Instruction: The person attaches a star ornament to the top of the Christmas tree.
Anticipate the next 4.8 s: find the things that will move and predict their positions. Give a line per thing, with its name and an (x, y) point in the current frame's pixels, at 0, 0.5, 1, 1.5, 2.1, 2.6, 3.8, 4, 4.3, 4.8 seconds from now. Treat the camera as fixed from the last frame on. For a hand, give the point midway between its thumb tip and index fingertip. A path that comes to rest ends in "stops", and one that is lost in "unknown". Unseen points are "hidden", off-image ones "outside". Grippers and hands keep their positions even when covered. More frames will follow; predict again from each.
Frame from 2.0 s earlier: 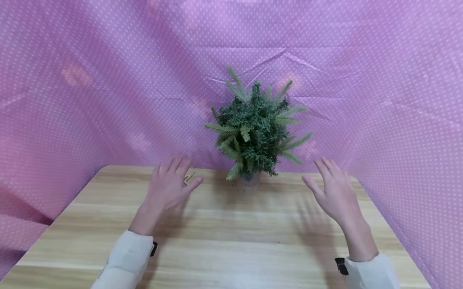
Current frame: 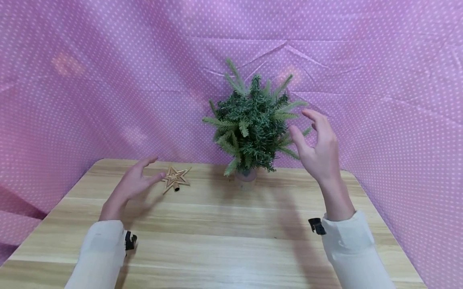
gold star tree topper: (175, 177) (175, 177) (175, 177) (175, 177) (173, 178) (172, 179) (168, 177) (167, 176) (167, 174) (171, 156)
left hand: (158, 164) (158, 167) (157, 174) (159, 177) (161, 181) (160, 183) (157, 183) (156, 181) (156, 177) (160, 163)
right hand: (293, 119) (289, 109) (278, 103) (268, 103) (264, 112) (262, 116) (264, 118) stops

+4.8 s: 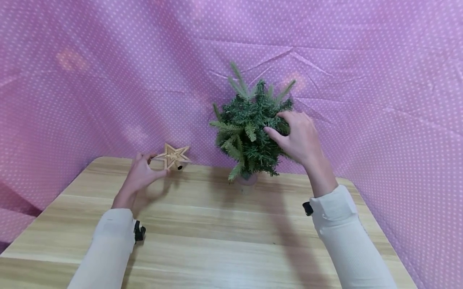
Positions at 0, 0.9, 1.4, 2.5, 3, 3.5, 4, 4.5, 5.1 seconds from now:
gold star tree topper: (173, 156) (177, 145) (176, 136) (176, 129) (176, 124) (178, 120) (179, 116) (184, 110) (190, 102)
left hand: (161, 162) (166, 153) (165, 147) (164, 140) (165, 136) (167, 133) (168, 129) (174, 122) (179, 115)

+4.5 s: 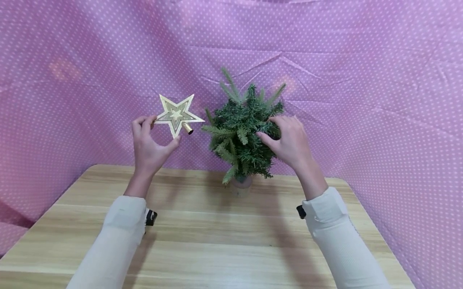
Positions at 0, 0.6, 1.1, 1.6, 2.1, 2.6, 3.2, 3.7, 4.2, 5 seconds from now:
gold star tree topper: (176, 115) (182, 107) (187, 102) (185, 96) (196, 88) (211, 81) (221, 76) (230, 66) (234, 63) (239, 65)
left hand: (167, 127) (172, 120) (176, 114) (174, 108) (185, 101) (199, 94) (208, 87) (218, 78) (224, 75) (228, 77)

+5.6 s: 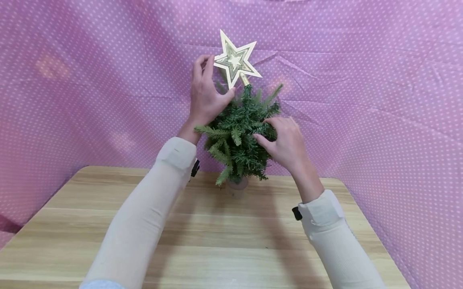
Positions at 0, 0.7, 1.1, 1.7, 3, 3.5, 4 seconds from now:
gold star tree topper: (234, 61) (238, 60) (241, 63) (239, 65) (244, 71) (242, 73) (244, 69)
left hand: (222, 72) (223, 71) (224, 74) (223, 76) (227, 80) stops

